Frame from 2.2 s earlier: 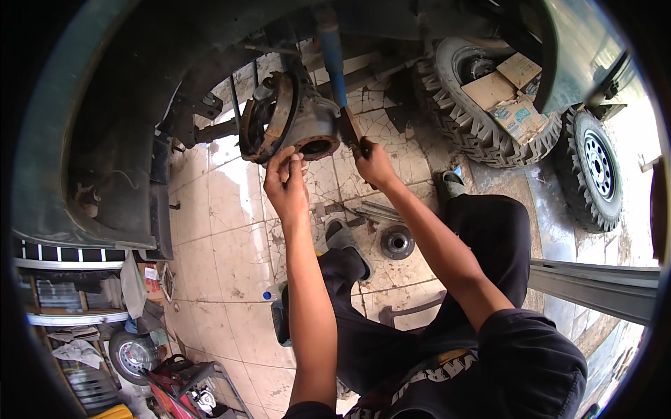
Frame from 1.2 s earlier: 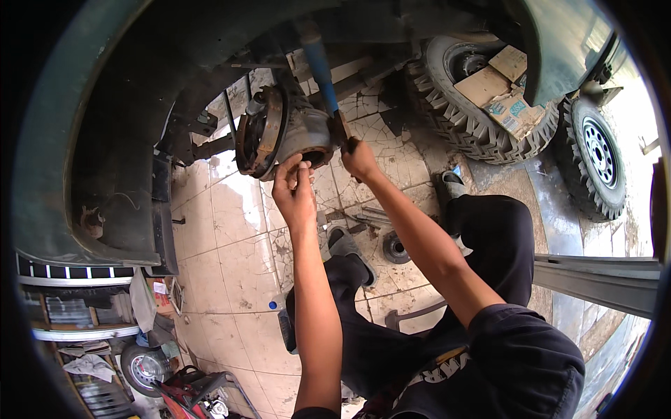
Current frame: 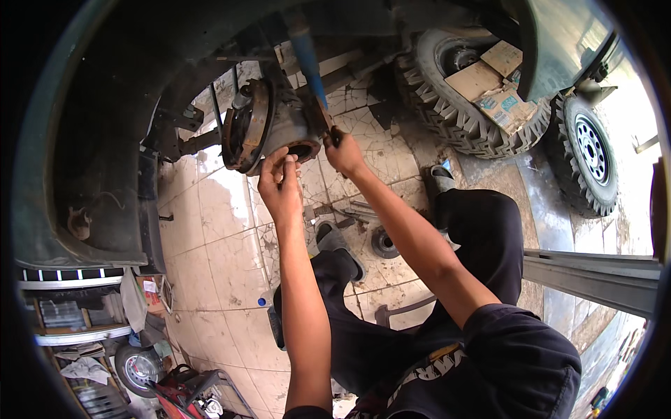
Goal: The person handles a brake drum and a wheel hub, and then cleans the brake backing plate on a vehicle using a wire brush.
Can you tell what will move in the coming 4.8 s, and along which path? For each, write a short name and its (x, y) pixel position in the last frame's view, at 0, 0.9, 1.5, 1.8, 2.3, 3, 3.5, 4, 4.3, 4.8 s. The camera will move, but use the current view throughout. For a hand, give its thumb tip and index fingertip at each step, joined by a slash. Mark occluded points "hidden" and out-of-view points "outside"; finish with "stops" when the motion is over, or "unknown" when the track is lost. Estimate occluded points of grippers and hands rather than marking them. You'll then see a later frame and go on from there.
wooden-handled wire brush: (325, 120) (335, 133) (342, 148) (331, 125) (339, 161) (328, 152) (336, 147) (343, 147) (337, 145) (333, 128)
left hand: (289, 158)/(286, 150) (285, 161)/(281, 152) (280, 160)/(276, 152) (288, 154)/(283, 145) (284, 159)/(280, 150) (279, 157)/(276, 149) (286, 155)/(283, 146) (287, 150)/(283, 140) (264, 162)/(262, 152) (266, 166)/(262, 156)
right hand: (326, 136)/(329, 137) (332, 147)/(338, 141) (345, 172)/(350, 151) (334, 147)/(340, 124) (344, 162)/(337, 164) (330, 157)/(329, 159) (335, 150)/(335, 151) (345, 143)/(338, 143) (334, 159)/(346, 145) (326, 152)/(342, 129)

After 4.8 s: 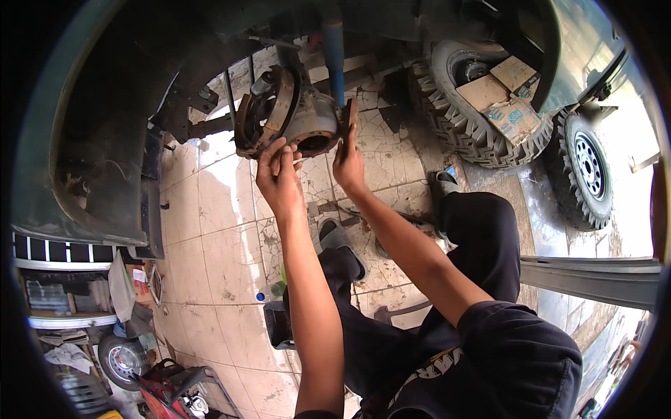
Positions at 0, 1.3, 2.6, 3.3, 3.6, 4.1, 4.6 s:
wooden-handled wire brush: (349, 124) (361, 107) (425, 140) (402, 160) (388, 173) (353, 115) (346, 119)
left hand: (287, 151)/(284, 141) (293, 147)/(289, 138) (316, 216)/(313, 208) (348, 219)/(344, 209) (324, 190)/(320, 183) (334, 164)/(323, 161) (352, 185)/(332, 173)
right hand: (340, 147)/(358, 126) (366, 128)/(366, 109) (418, 172)/(434, 154) (401, 187)/(414, 174) (387, 192)/(395, 174) (376, 131)/(370, 109) (355, 128)/(344, 109)

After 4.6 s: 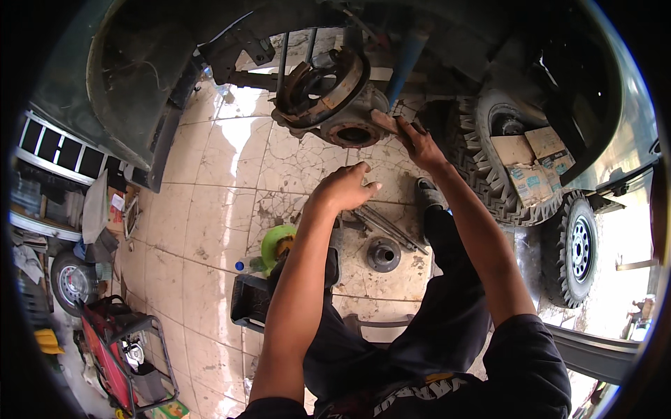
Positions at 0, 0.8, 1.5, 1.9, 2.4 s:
wooden-handled wire brush: (392, 125) (392, 139) (391, 142) (381, 138) (369, 128)
left hand: (380, 187)/(362, 169) (378, 179)/(362, 163) (371, 176)/(356, 160) stops
right hand: (396, 136)/(394, 115) (396, 150)/(397, 131) (390, 157)/(395, 146) (391, 152)/(389, 134) (381, 145)/(383, 126)

